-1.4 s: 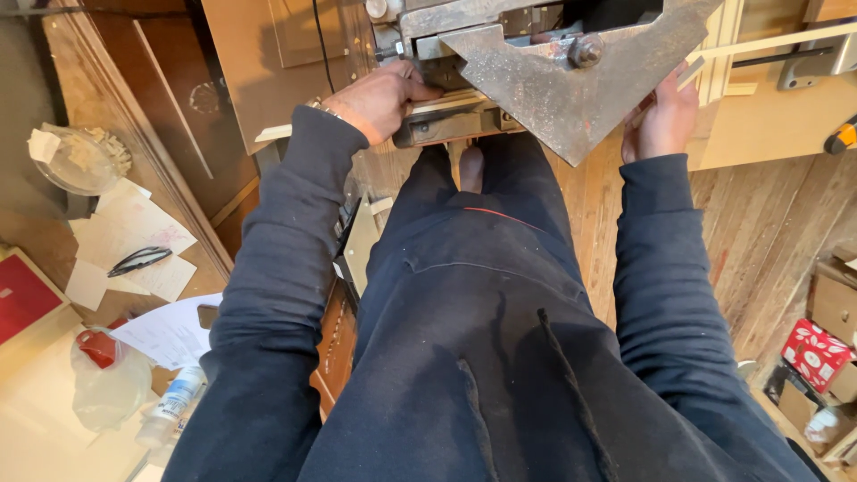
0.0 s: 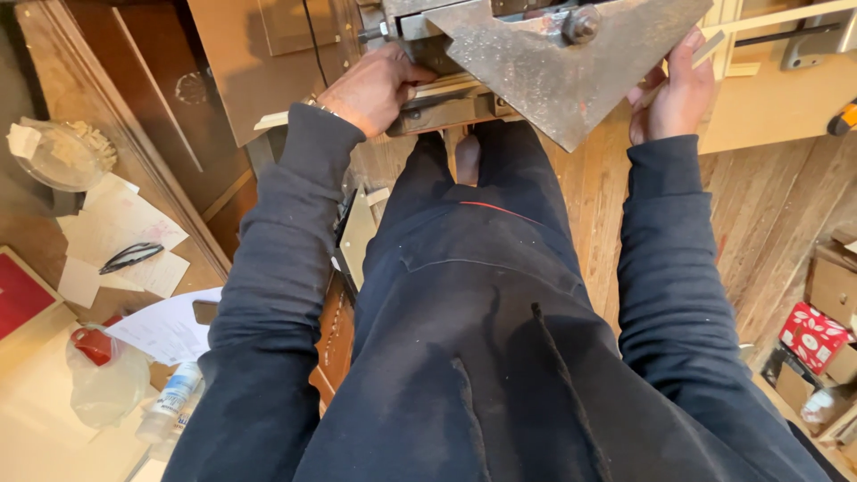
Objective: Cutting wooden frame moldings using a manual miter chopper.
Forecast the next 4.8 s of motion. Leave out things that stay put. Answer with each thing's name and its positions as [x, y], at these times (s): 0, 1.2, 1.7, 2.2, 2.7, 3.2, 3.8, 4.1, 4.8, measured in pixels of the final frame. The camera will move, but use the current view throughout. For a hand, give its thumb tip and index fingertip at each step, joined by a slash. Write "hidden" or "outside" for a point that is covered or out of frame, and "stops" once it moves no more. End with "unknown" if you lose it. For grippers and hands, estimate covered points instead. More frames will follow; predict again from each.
long pale wooden molding strip: [750, 23] [718, 24] [724, 31] [726, 30] [715, 31] [706, 28] [699, 28] [691, 24] hidden
left hand: [413, 91]/[430, 74] [396, 86]/[423, 69] [405, 89]/[422, 70] [402, 88]/[421, 68] [399, 85]/[415, 70] [405, 79]/[414, 70] [409, 77]/[430, 62] [411, 74]/[431, 59] [402, 67]/[430, 53]
right hand: [697, 35]/[677, 23] [634, 44]/[633, 21] [601, 54]/[599, 42] [592, 57]/[595, 38] [598, 55]/[596, 36] [577, 62]/[584, 34] [567, 62]/[576, 31] [573, 58]/[579, 33] [569, 64]/[575, 61]

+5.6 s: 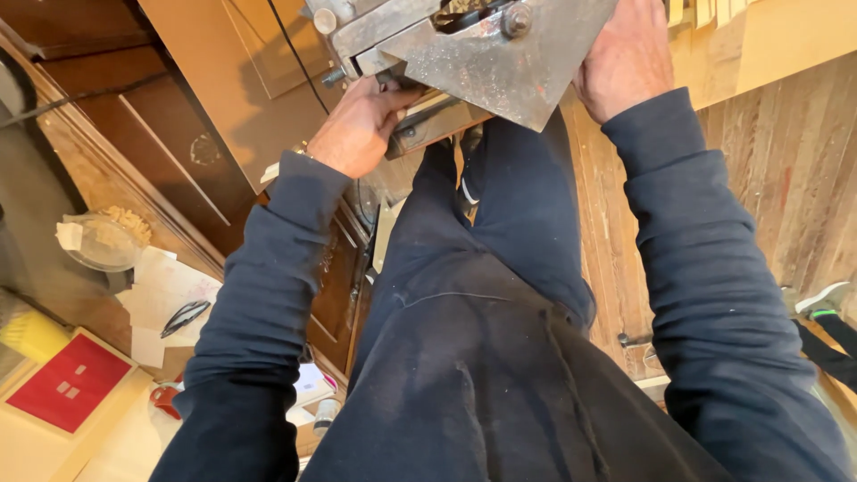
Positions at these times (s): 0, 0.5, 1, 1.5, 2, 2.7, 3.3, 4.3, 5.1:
right hand: [574, 54]/[574, 23] [572, 61]/[569, 36] [575, 59]/[569, 40] [567, 56]/[561, 34] [569, 60]/[564, 34] [570, 61]/[567, 35] [571, 57]/[567, 31] [561, 59]/[572, 35] [553, 63]/[574, 37]

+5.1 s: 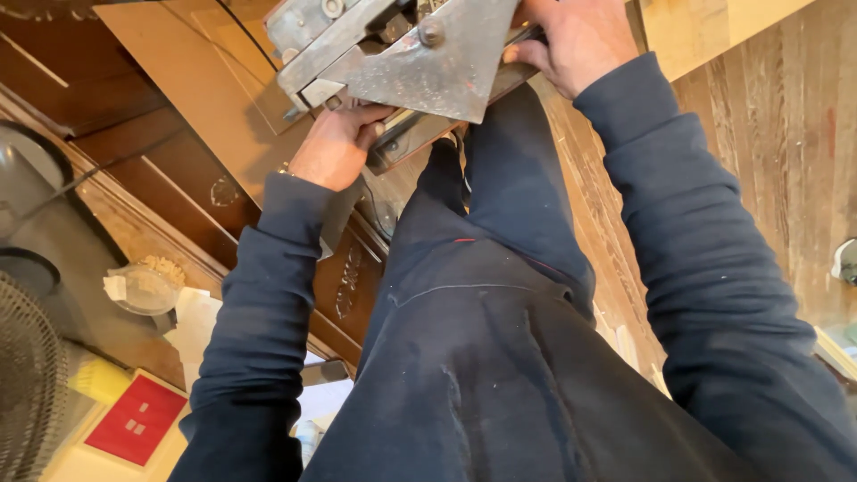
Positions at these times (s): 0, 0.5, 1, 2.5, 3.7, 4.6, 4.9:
left hand: [370, 131]/[389, 108] [374, 131]/[390, 107] [379, 126]/[393, 105] [373, 120]/[386, 100] [374, 123]/[388, 106] [390, 129]/[403, 111] [392, 129]/[402, 109]
right hand: [512, 55]/[528, 25] [509, 52]/[522, 25] [522, 53]/[519, 22] [532, 45]/[534, 27] [517, 51]/[526, 33] [507, 51]/[503, 19] [507, 59]/[505, 34]

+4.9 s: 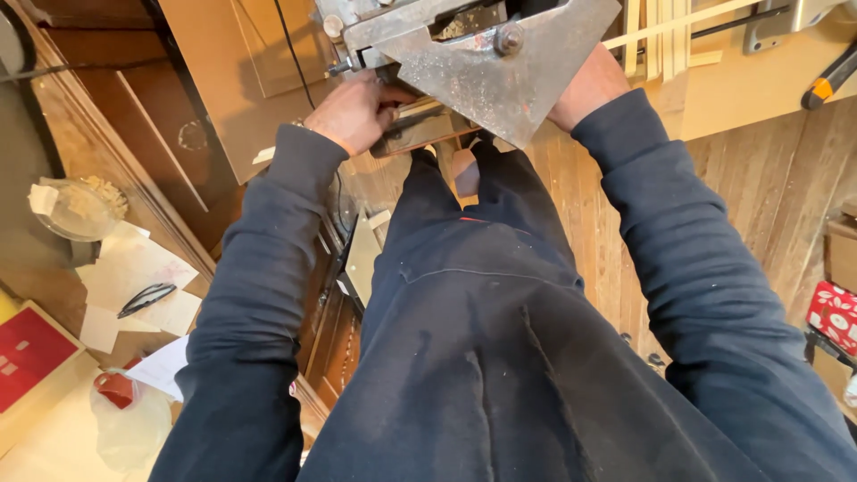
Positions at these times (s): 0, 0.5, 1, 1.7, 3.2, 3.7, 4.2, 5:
right hand: [520, 80]/[523, 57] [489, 100]/[483, 62] [491, 96]/[479, 59] [494, 95]/[489, 61] [546, 69]/[555, 55] [554, 75]/[563, 50] stops

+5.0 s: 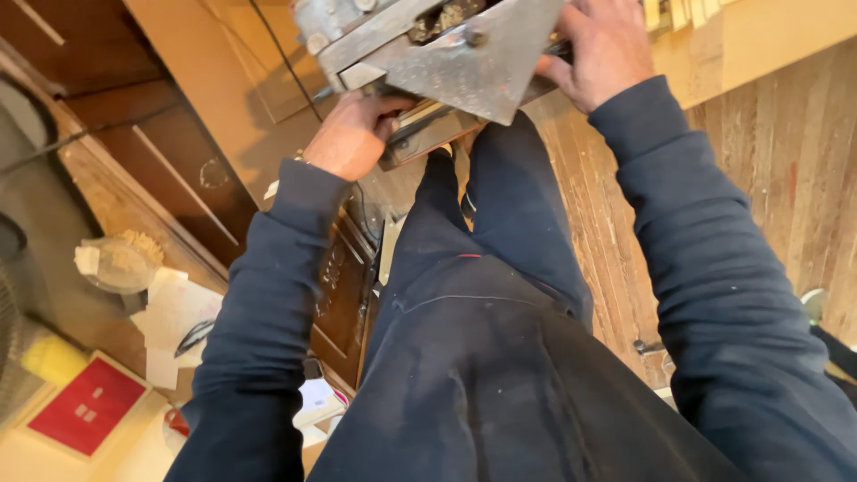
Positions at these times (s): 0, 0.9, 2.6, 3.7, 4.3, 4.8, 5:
long pale wooden molding strip: hidden hidden hidden outside outside [688, 5] [683, 2]
small wooden offcut: hidden hidden hidden hidden hidden [664, 81] [551, 143]
left hand: [390, 124]/[405, 101] [398, 126]/[410, 103] [399, 120]/[415, 99] [415, 130]/[429, 113] [401, 143]/[402, 134] [412, 135]/[423, 117] [412, 132]/[425, 113]

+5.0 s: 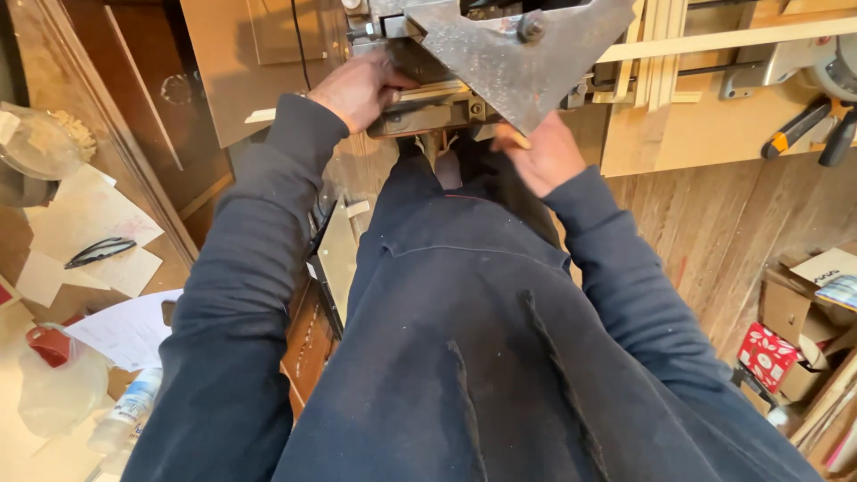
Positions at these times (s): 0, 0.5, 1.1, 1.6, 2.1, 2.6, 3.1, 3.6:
long pale wooden molding strip: [649, 50] [682, 30] [688, 25] [684, 29] [671, 31] [704, 23] [696, 26] hidden
small wooden offcut: [520, 139] [490, 111] hidden hidden hidden hidden hidden hidden
right hand: [509, 135]/[508, 129] [477, 121]/[465, 111] [475, 118]/[465, 124] [474, 123]/[463, 120] [534, 105]/[523, 87] [619, 47]/[614, 25] [629, 49]/[624, 16] [585, 26]/[634, 8]

